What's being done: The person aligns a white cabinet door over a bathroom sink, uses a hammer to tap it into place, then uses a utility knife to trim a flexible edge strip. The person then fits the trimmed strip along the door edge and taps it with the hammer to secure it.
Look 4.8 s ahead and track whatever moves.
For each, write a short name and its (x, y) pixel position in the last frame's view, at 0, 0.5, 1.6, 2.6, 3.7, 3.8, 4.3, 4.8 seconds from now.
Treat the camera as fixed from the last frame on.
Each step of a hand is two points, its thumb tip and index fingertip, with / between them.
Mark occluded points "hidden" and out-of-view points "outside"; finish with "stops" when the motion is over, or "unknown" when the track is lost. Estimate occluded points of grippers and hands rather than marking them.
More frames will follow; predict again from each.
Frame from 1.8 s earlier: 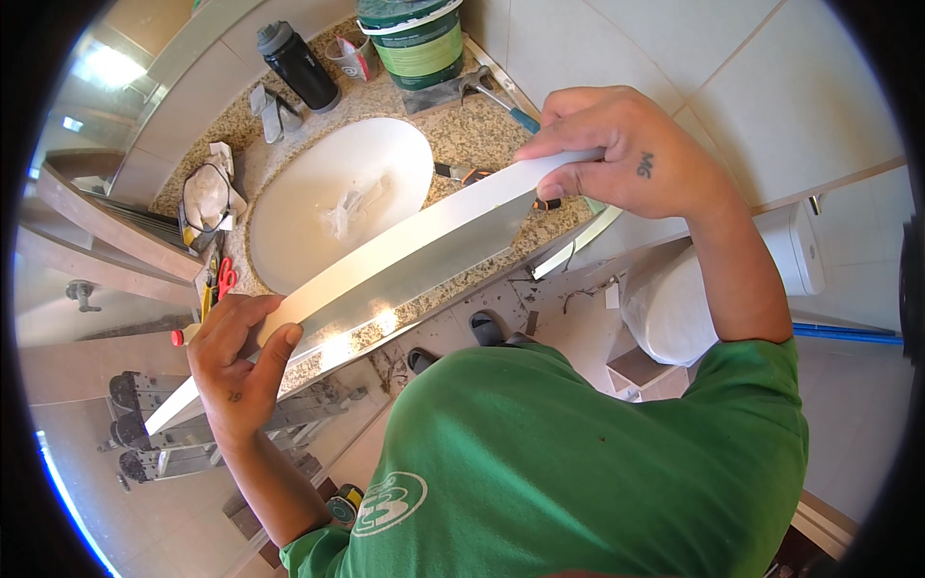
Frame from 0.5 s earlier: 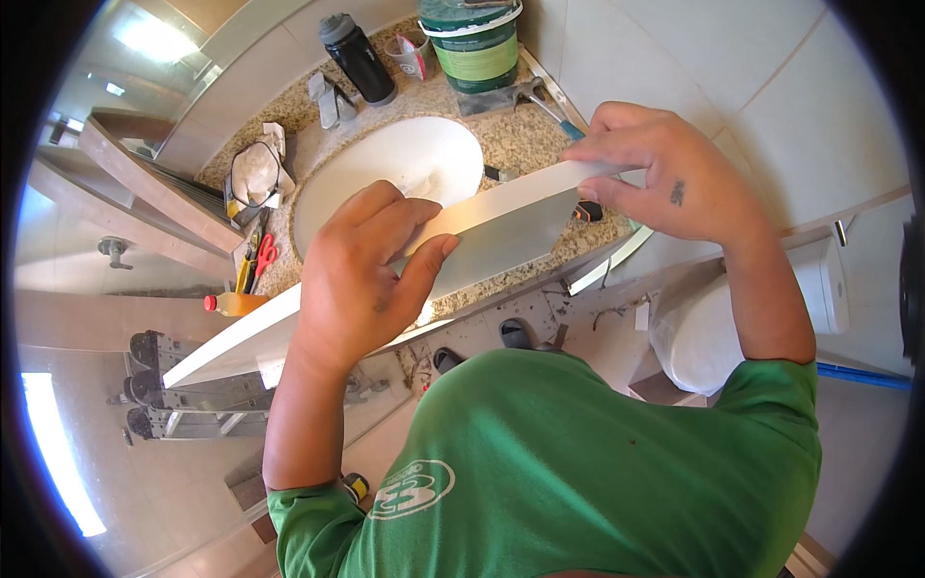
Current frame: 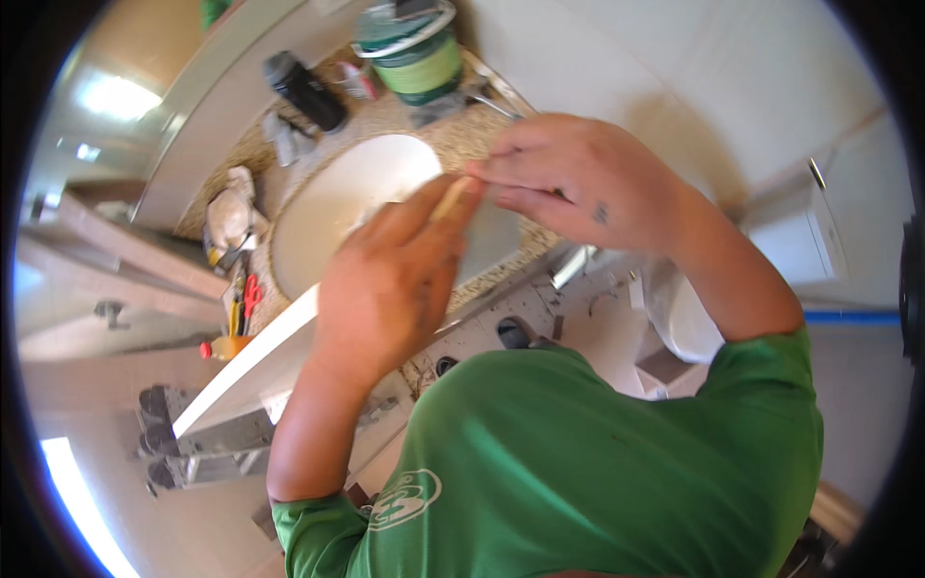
white cabinet door: (296, 347) (484, 245) (489, 249) (476, 243) (481, 237) stops
white flexible edge strip: (457, 194) (570, 140) (559, 146) (522, 127) (545, 125) stops
left hand: (447, 249)/(475, 188) (448, 244)/(470, 179) (444, 246)/(460, 181) (441, 232)/(449, 168) (439, 234)/(458, 168) (439, 233)/(458, 166) (441, 227)/(447, 162) (438, 226)/(449, 162)
right hand: (500, 183)/(465, 152) (579, 289)/(579, 284) (560, 319)/(576, 294) (557, 327)/(556, 324) (590, 320)/(583, 306) (592, 317)/(581, 306) (592, 315)/(582, 308) (584, 324)/(589, 333)

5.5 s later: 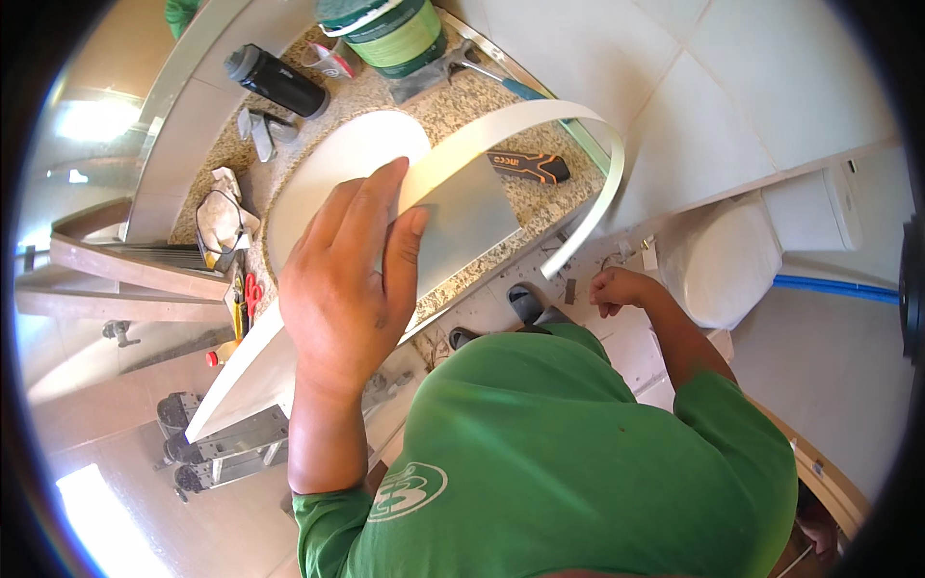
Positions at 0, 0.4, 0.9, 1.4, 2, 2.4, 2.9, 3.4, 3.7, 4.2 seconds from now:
white cabinet door: (448, 231) (267, 383) (278, 354) (287, 351) (306, 365) (297, 370) (296, 364) (285, 364) (297, 356) (288, 379)
white flexible edge strip: (542, 110) (548, 130) (549, 126) (549, 131) (541, 159) (481, 207) (459, 188) (432, 220) (429, 224) (349, 341)
claw hammer with teal handle: (499, 79) (499, 79) (499, 79) (499, 79) (499, 79) (499, 79) (495, 47) outside outside (508, 239)
left hand: (415, 210)/(403, 167) (468, 200)/(446, 168) (488, 190)/(464, 164) (496, 198)/(467, 166) (483, 233)/(452, 209) (422, 283)/(384, 272) (432, 242)/(400, 237) (374, 288)/(357, 271) (268, 383)/(253, 366) (267, 377)/(255, 347)
right hand: (591, 300)/(596, 305) (503, 207)/(483, 168) (482, 200)/(464, 174) (485, 207)/(467, 179) outside/(385, 6) (497, 65)/(520, 57) (513, 62)/(521, 62) outside outside (563, 249)/(596, 286)

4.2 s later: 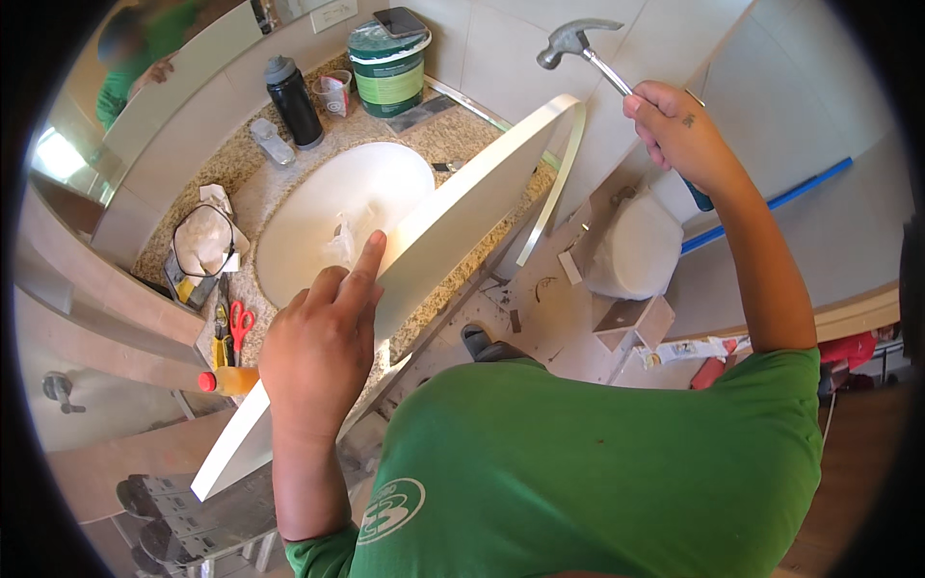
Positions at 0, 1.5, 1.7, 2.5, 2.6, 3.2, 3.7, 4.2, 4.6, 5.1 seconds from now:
white cabinet door: (412, 275) (414, 268) (415, 266) (411, 270) (412, 267) (413, 267) (419, 266) (397, 277) (371, 300) (360, 310)
white flexible edge strip: (575, 118) (585, 126) (586, 125) (583, 132) (585, 127) (578, 111) (582, 121) (578, 118) (552, 122) (533, 132)
claw hammer with teal handle: (619, 85) (621, 113) (617, 106) (604, 123) (603, 114) (556, 127) (483, 206) (524, 151) (519, 148) (379, 294)
left hand: (368, 296)/(380, 236) (365, 302)/(392, 246) (365, 306)/(393, 248) (368, 302)/(392, 245) (364, 304)/(391, 244) (365, 300)/(390, 244) (368, 308)/(400, 249) (347, 315)/(355, 261) (329, 336)/(306, 333) (332, 335)/(305, 341)
right hand: (625, 97)/(631, 119) (630, 117)/(631, 135) (626, 108)/(627, 126) (613, 130)/(617, 146) (612, 128)/(618, 145) (560, 133)/(567, 145) (505, 229)/(510, 230) (535, 167)/(549, 192) (533, 162)/(550, 187) (407, 309)/(437, 310)

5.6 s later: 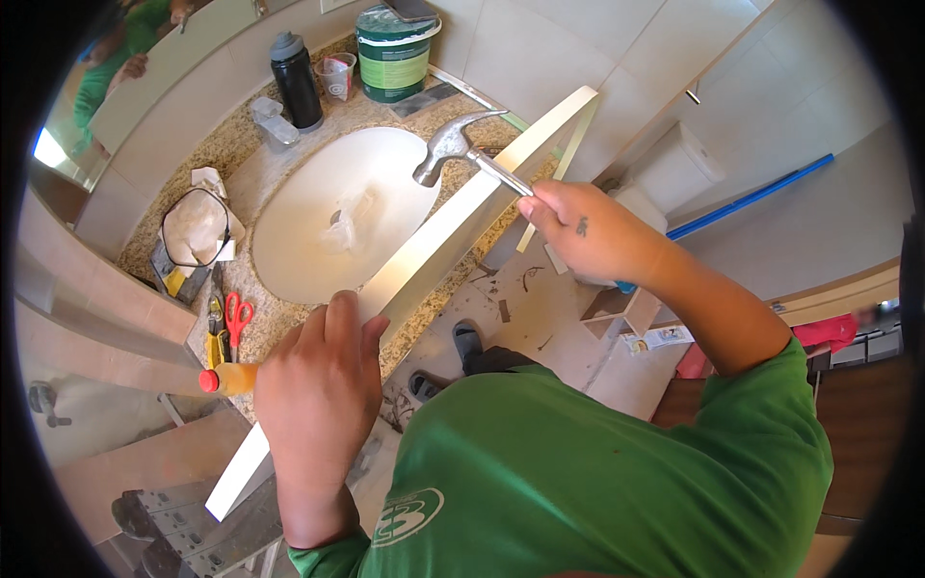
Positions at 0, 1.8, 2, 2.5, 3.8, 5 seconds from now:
white cabinet door: (412, 275) (414, 298) (415, 293) (406, 288) (415, 266) (427, 267)
white flexible edge strip: (590, 110) (566, 120) (566, 112) (562, 113) (594, 110) (609, 114)
claw hammer with teal handle: (513, 184) (562, 148) (532, 172) (570, 125) (600, 96) (655, 102)
left hand: (375, 324)/(345, 330) (388, 351)/(363, 324) (392, 346)/(364, 319) (395, 336)/(359, 324) (371, 323)/(348, 311) (372, 327)/(351, 318)
right hand: (520, 207)/(542, 227) (571, 153)/(588, 174) (542, 191)/(563, 205) (575, 136)/(594, 160) (607, 100)/(619, 128) (659, 110)/(673, 144)

